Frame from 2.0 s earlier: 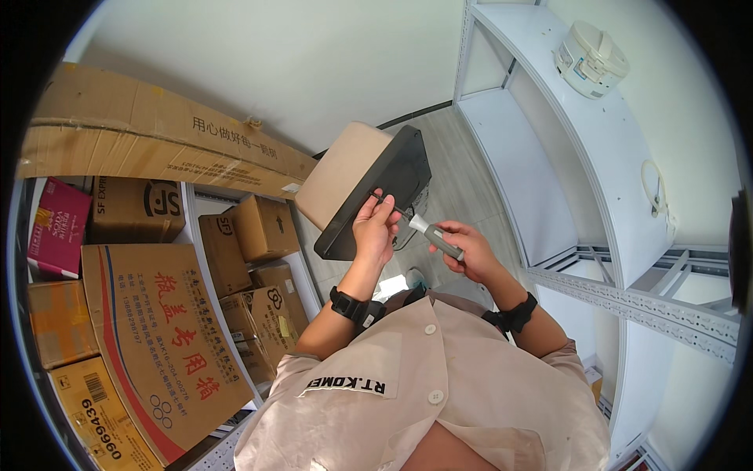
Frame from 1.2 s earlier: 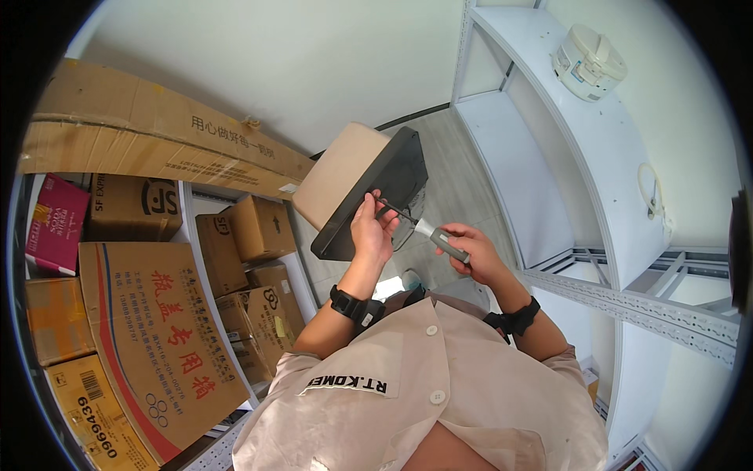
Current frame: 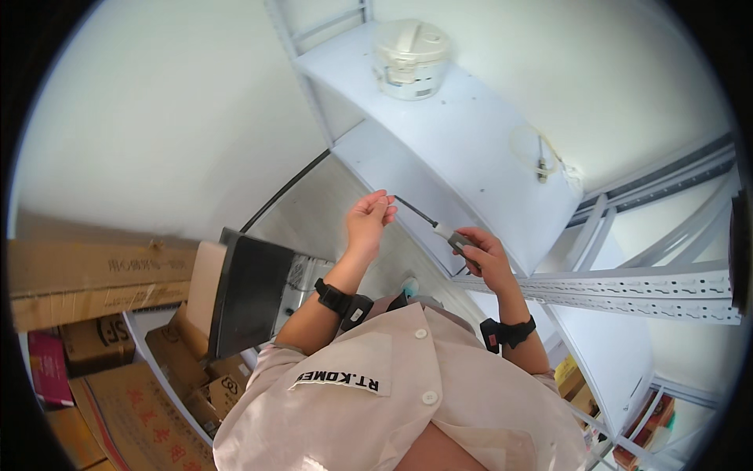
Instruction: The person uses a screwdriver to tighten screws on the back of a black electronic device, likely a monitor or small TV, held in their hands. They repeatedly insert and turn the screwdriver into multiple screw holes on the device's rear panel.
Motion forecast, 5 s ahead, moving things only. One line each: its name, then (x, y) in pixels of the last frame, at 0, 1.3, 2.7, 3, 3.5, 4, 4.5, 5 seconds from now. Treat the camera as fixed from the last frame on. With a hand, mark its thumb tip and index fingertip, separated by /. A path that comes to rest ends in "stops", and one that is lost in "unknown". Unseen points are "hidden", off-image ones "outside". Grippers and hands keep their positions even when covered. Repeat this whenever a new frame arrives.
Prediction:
gray-handled screwdriver: (444, 232) (520, 231) (284, 347) (269, 362) (261, 365) (258, 368) (249, 373) (250, 374)
left hand: (383, 197)/(386, 195) (472, 185)/(475, 179) (251, 342)/(257, 335) (236, 353)/(242, 344) (227, 351)/(235, 343) stops
right hand: (465, 247)/(457, 233) (530, 252)/(526, 237) (304, 356)/(293, 342) (286, 376)/(279, 361) (275, 378)/(269, 363) (268, 377)/(264, 367) (267, 386)/(253, 370) (268, 386)/(255, 372)

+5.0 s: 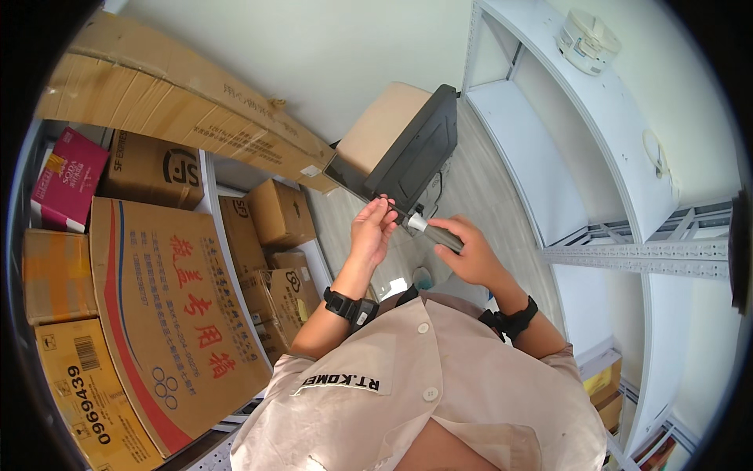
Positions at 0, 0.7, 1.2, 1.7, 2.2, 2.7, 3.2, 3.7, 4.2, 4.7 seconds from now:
gray-handled screwdriver: (422, 225) (424, 226) (431, 229) (438, 234) (434, 233) (434, 232) (433, 234) stops
left hand: (382, 201)/(385, 198) (379, 200)/(385, 198) (388, 206)/(389, 201) (390, 220)/(398, 218) (369, 201)/(393, 211) (378, 205)/(389, 210) (385, 224)/(394, 221) (392, 219)/(401, 217) (392, 216)/(399, 217) (398, 215)/(398, 220)
right hand: (440, 247)/(434, 223) (444, 247)/(434, 226) (452, 248)/(444, 229) (455, 247)/(449, 234) (449, 246)/(443, 234) stops

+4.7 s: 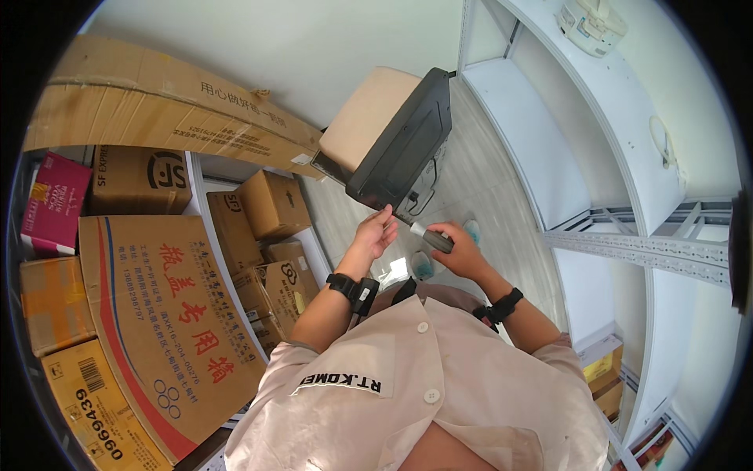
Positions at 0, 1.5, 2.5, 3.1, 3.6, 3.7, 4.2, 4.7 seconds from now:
gray-handled screwdriver: (421, 231) (426, 231) (428, 233) (438, 232) (500, 216) (521, 211) (627, 194) (652, 198)
left hand: (389, 207)/(390, 212) (389, 209)/(391, 208) (390, 210)/(393, 208) (391, 206)/(396, 206) (459, 178)/(460, 174) (484, 170)/(484, 166) (612, 137)/(609, 135) (623, 143)/(622, 141)
right hand: (436, 252)/(432, 229) (444, 235)/(439, 234) (446, 239)/(441, 237) (459, 239)/(453, 237) (520, 225)/(514, 223) (539, 222)/(534, 220) (637, 210)/(635, 205) (660, 214)/(657, 210)

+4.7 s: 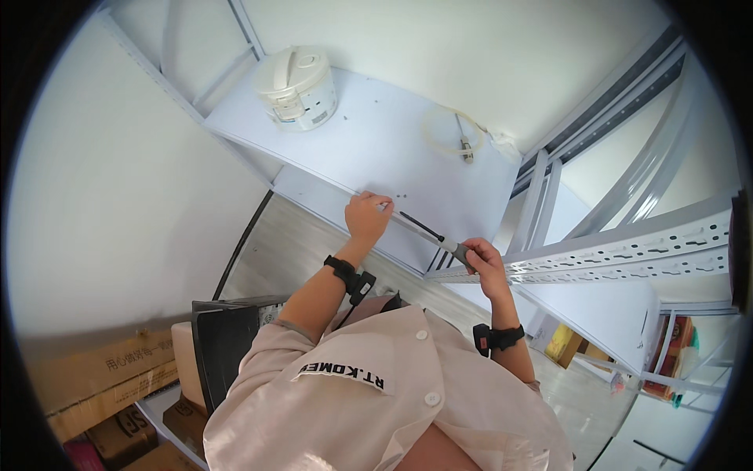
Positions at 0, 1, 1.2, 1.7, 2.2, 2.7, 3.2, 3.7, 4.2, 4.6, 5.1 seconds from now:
gray-handled screwdriver: (447, 244) (382, 243) (343, 259) (284, 320) (277, 323) (277, 309) stops
left hand: (390, 205)/(388, 201) (315, 235)/(310, 230) (284, 277)/(280, 273) (248, 325)/(249, 321) (254, 318)/(253, 314) (252, 309)/(253, 304) stops
right hand: (467, 252)/(463, 247) (405, 242)/(400, 242) (363, 252)/(360, 255) (292, 311)/(298, 317) (287, 317)/(291, 323) (288, 308)/(291, 308) (289, 312)/(287, 308) (289, 310)/(288, 310) (288, 311)/(288, 311) (288, 315)/(285, 304) (282, 313)/(288, 319)

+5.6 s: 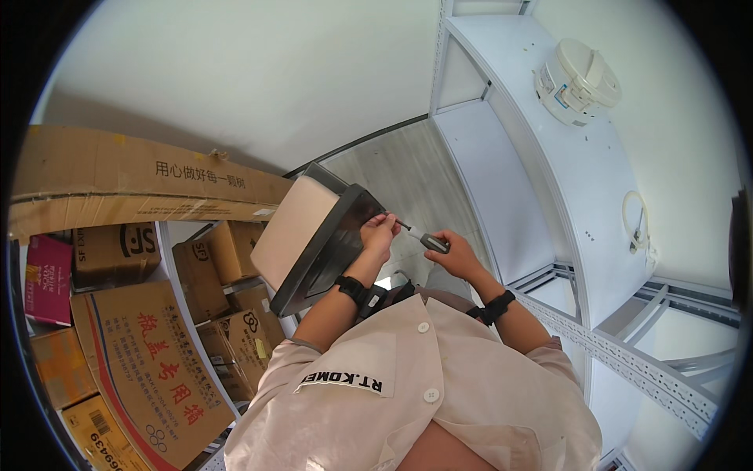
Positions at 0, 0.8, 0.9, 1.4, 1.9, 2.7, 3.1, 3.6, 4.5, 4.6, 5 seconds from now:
right hand: (428, 251)/(433, 239) (433, 252)/(441, 238) (434, 249)/(441, 238) (437, 248)/(441, 236) (436, 247)/(433, 249) (433, 248)/(435, 241) (439, 241)/(430, 243) (437, 246)/(432, 235) (440, 248)/(437, 234) (441, 248)/(439, 235) (449, 250)/(446, 238)

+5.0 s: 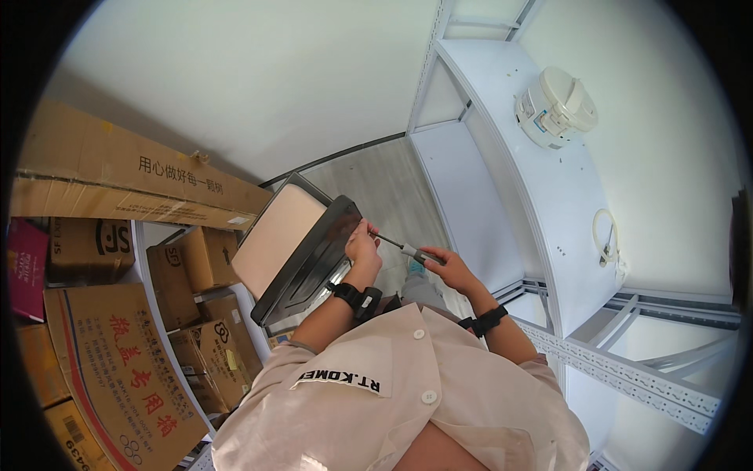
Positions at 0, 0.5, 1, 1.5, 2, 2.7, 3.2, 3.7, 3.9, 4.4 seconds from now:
gray-handled screwdriver: (409, 250) (415, 234) (418, 218) (416, 215) (417, 220) (419, 220) (423, 221) (424, 249) (451, 257) (543, 285)
left hand: (363, 221)/(367, 223) (361, 225)/(365, 227) (357, 227)/(362, 224) (355, 227)/(360, 225) (355, 227)/(360, 226) (355, 228)/(360, 227) (361, 232)/(365, 236) (372, 239)/(367, 237) (406, 236)/(402, 231) (519, 238)/(518, 241)
right hand: (425, 263)/(422, 251) (435, 238)/(426, 231) (438, 214)/(428, 209) (436, 211)/(425, 207) (437, 216)/(426, 212) (439, 217)/(429, 212) (442, 223)/(432, 217) (443, 260)/(436, 249) (467, 273)/(462, 260) (548, 307)/(548, 293)

